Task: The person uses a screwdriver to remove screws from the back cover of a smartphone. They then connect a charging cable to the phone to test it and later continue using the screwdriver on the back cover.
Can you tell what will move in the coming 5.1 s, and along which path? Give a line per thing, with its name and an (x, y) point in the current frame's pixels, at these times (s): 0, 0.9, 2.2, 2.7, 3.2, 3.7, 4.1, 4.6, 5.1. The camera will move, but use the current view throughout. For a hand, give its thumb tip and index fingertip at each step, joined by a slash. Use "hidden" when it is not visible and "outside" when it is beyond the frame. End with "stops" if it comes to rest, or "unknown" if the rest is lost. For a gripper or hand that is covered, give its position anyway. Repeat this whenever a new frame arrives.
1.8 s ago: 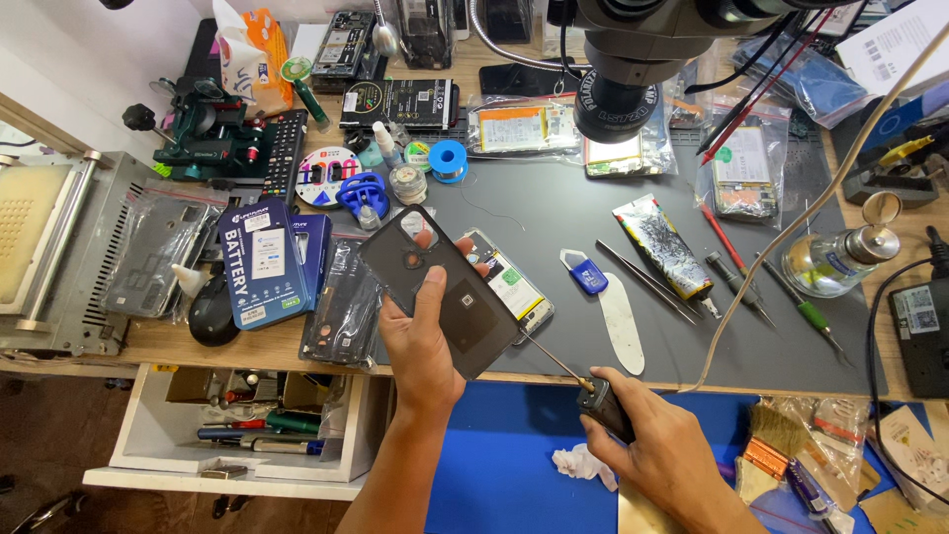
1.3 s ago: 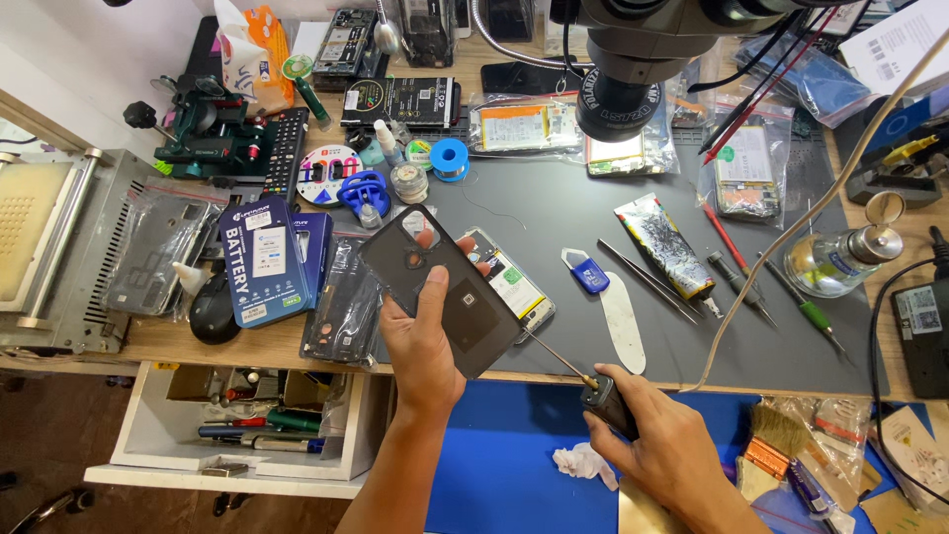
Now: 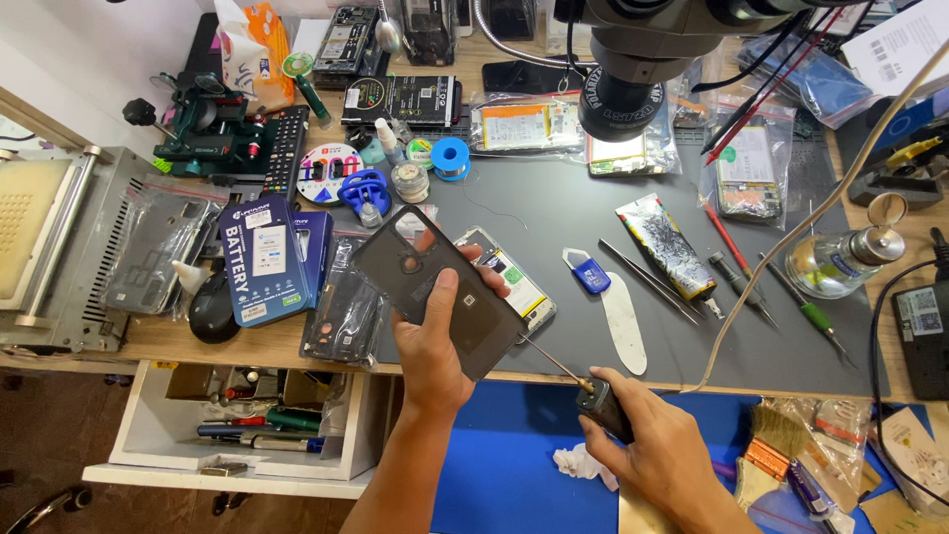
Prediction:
black electric screwdriver: (602, 406) (588, 420) (583, 426) (584, 421) (579, 425) (583, 423) (585, 420) (583, 422) (578, 428)
right hand: (588, 426)/(594, 372) (574, 438)/(577, 384) (564, 447)/(568, 389) (568, 442)/(571, 384) (563, 445)/(566, 388) (567, 442)/(568, 385) (570, 438)/(571, 384) (566, 443)/(568, 384) (562, 448)/(564, 393)

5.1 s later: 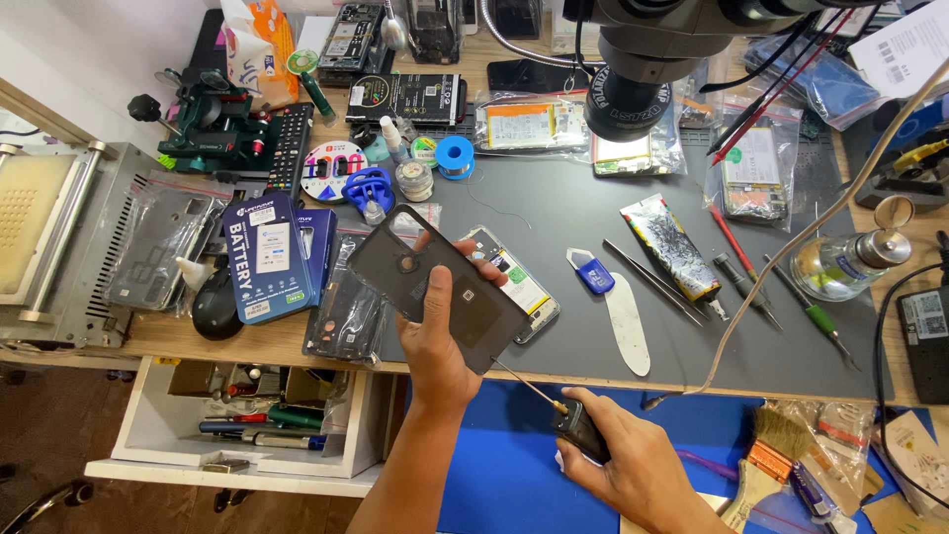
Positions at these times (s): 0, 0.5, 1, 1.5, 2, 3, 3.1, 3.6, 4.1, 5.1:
translucent gray phone back cover: (437, 291) (434, 291) (433, 292) (438, 291) (442, 294) (430, 295) (430, 295) (428, 294) (426, 298) (419, 301)
black electric screwdriver: (580, 429) (578, 431) (571, 436) (570, 437) (571, 443) (566, 440) (564, 443) (561, 442) (554, 443) (549, 445)
left hand: (439, 270)/(432, 234) (435, 271)/(447, 245) (432, 274)/(456, 249) (431, 271)/(462, 248) (436, 270)/(445, 247) (412, 280)/(441, 251) (413, 279)/(441, 251) (406, 285)/(444, 253) (388, 300)/(417, 252) (376, 311)/(414, 245)
right hand: (564, 449)/(566, 393) (563, 451)/(563, 394) (556, 457)/(554, 401) (554, 458)/(553, 401) (557, 462)/(554, 408) (553, 461)/(549, 404) (549, 463)/(545, 406) (549, 464)/(539, 410) (540, 463)/(533, 412) (535, 464)/(526, 415)

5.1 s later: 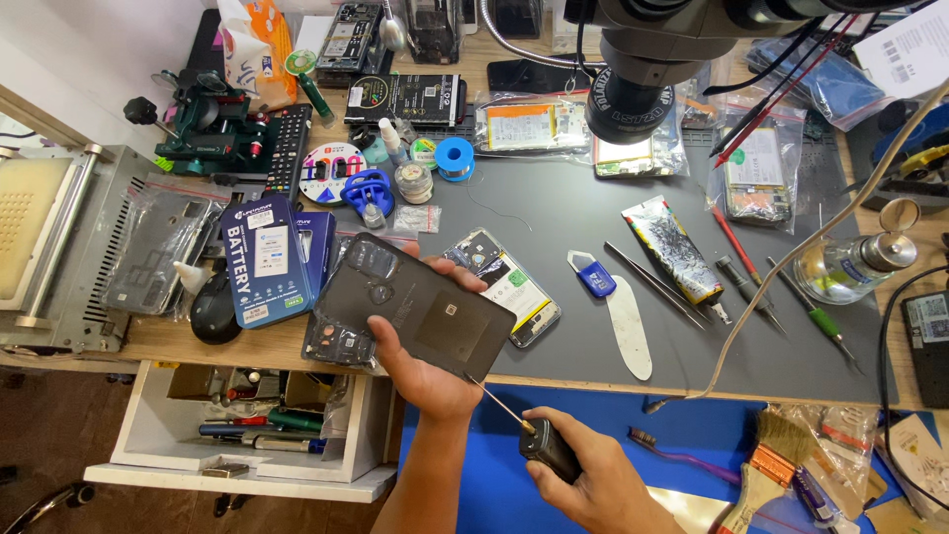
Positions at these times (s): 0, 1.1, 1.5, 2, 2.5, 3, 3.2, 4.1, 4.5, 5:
translucent gray phone back cover: (417, 307) (475, 300) (477, 299) (477, 298) (475, 299) (475, 300) (477, 300) (476, 298) (473, 303) (479, 318)
black electric screwdriver: (549, 449) (617, 387) (615, 390) (613, 391) (608, 394) (608, 395) (609, 395) (609, 393) (618, 396) (629, 402)
left hand: (373, 317)/(412, 249) (454, 338)/(449, 312) (454, 334)/(444, 308) (456, 331)/(445, 307) (450, 332)/(440, 308) (451, 332)/(440, 310) (452, 331)/(440, 310) (450, 332)/(438, 309) (439, 331)/(429, 308) (435, 329)/(434, 296)
right hand: (534, 469)/(525, 419) (597, 396)/(600, 354) (595, 401)/(598, 356) (595, 404)/(597, 357) (590, 410)/(589, 364) (590, 410)/(590, 364) (591, 410)/(591, 363) (591, 407)/(593, 362) (600, 415)/(603, 362) (613, 420)/(615, 364)

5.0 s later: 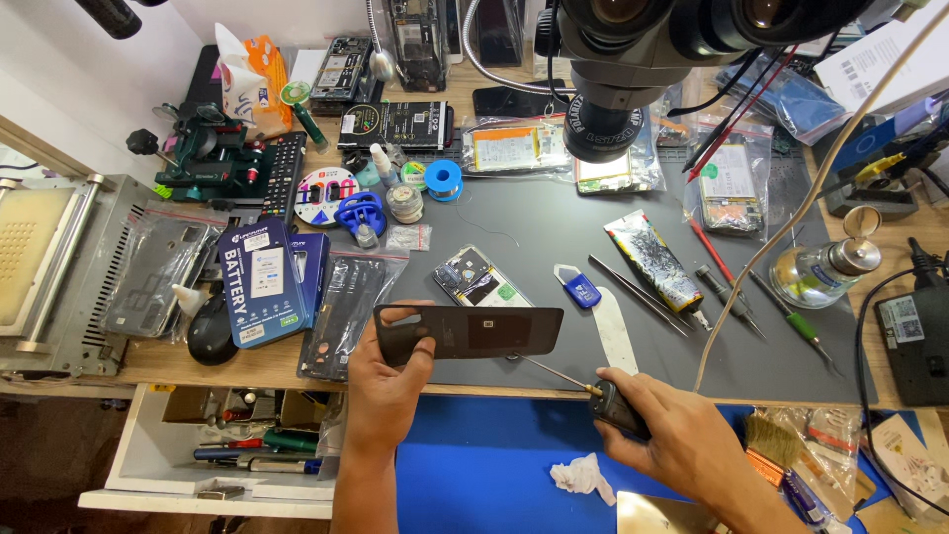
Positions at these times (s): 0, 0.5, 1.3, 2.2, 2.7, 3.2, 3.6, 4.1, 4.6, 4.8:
translucent gray phone back cover: (469, 331) (467, 332) (497, 296) stops
black electric screwdriver: (617, 409) (621, 407) (595, 392) (542, 416) (544, 428) (418, 465) (411, 492) (517, 456) (509, 452) (509, 456)
blue pry tool with metal tip: (581, 289) (581, 289) (581, 289) (581, 289) (581, 289) (581, 289) (581, 289) (579, 284) (606, 368) (568, 395)
left hand: (426, 342)/(424, 311) (423, 342)/(425, 308) (472, 310)/(445, 273) (514, 333)/(524, 331) (527, 333)/(537, 339) (556, 403)/(562, 414) (552, 400)/(533, 426) (548, 379)/(564, 399) (537, 369)/(541, 366) (543, 378)/(537, 380)
right hand: (603, 428)/(602, 372) (608, 421)/(606, 370) (583, 400)/(570, 371) (528, 428)/(529, 394) (537, 428)/(540, 398) (588, 417)/(573, 373) (559, 403)/(561, 388) (573, 293)/(588, 263) (595, 343)/(588, 349) (562, 395)/(540, 362)

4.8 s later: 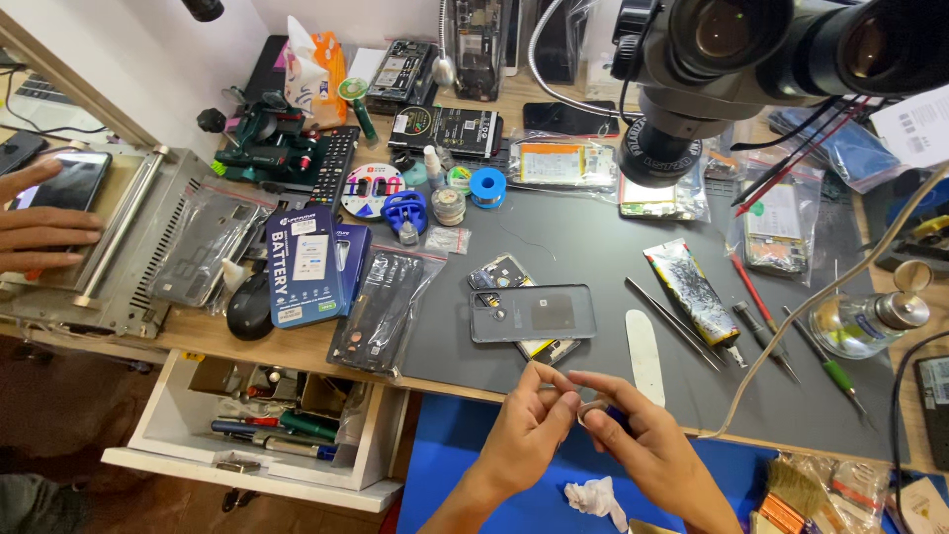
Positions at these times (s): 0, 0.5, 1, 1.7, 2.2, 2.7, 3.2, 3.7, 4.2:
black electric screwdriver: (531, 469) (529, 477) (528, 485) (525, 498) (529, 501) (521, 509) outside (526, 533) (533, 531)
blue pry tool with metal tip: (596, 415) (601, 411) (584, 402) hidden hidden (599, 434) (608, 449) (604, 445) (608, 417)
left hand: (573, 395)/(566, 397) (592, 421)/(600, 390) (581, 403)/(577, 416) (582, 399)/(566, 423) (582, 405)/(569, 428) (582, 439)/(572, 452) (609, 474)/(587, 466) (599, 454)/(582, 471) (597, 440)/(556, 463)
right hand: (590, 415)/(570, 379) (610, 401)/(591, 391) (597, 390)/(578, 385) (598, 389)/(583, 384) (603, 391)/(586, 387) (605, 428)/(579, 422) (610, 427)/(584, 425) (607, 429)/(588, 444) (622, 414)/(600, 413)

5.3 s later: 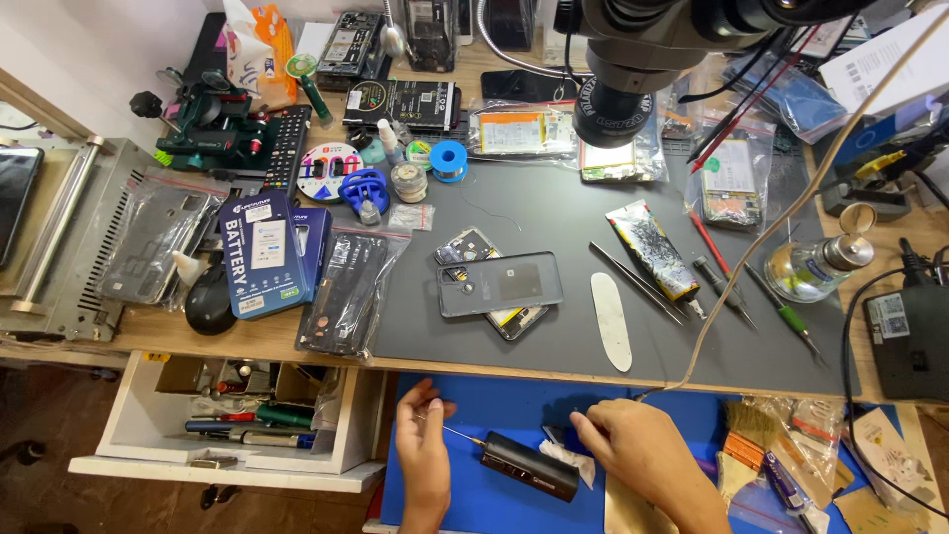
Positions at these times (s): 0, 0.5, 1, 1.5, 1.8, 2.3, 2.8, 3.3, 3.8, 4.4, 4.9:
black smartphone: (15, 200) (15, 200) (15, 200) outside outside (191, 192) (485, 206) (516, 222) (490, 251) (480, 281) (504, 280)
left hand: (433, 403)/(430, 385) (430, 370)/(437, 360) (267, 279)/(271, 263) (46, 210)/outside (31, 208)/outside (218, 208)/(273, 159) (389, 214)/(426, 157) (422, 228)/(464, 173) (448, 243)/(447, 206) (451, 258)/(449, 202) (436, 239)/(459, 200)
right hand: (578, 419)/(610, 448) (533, 385)/(555, 400) (417, 358)/(420, 362) (196, 273)/(214, 282) (205, 255)/(217, 265) (318, 308)/(316, 252) (501, 289)/(495, 297) (528, 294)/(518, 298) (525, 312)/(521, 298) (527, 335)/(522, 308) (523, 347)/(539, 314)

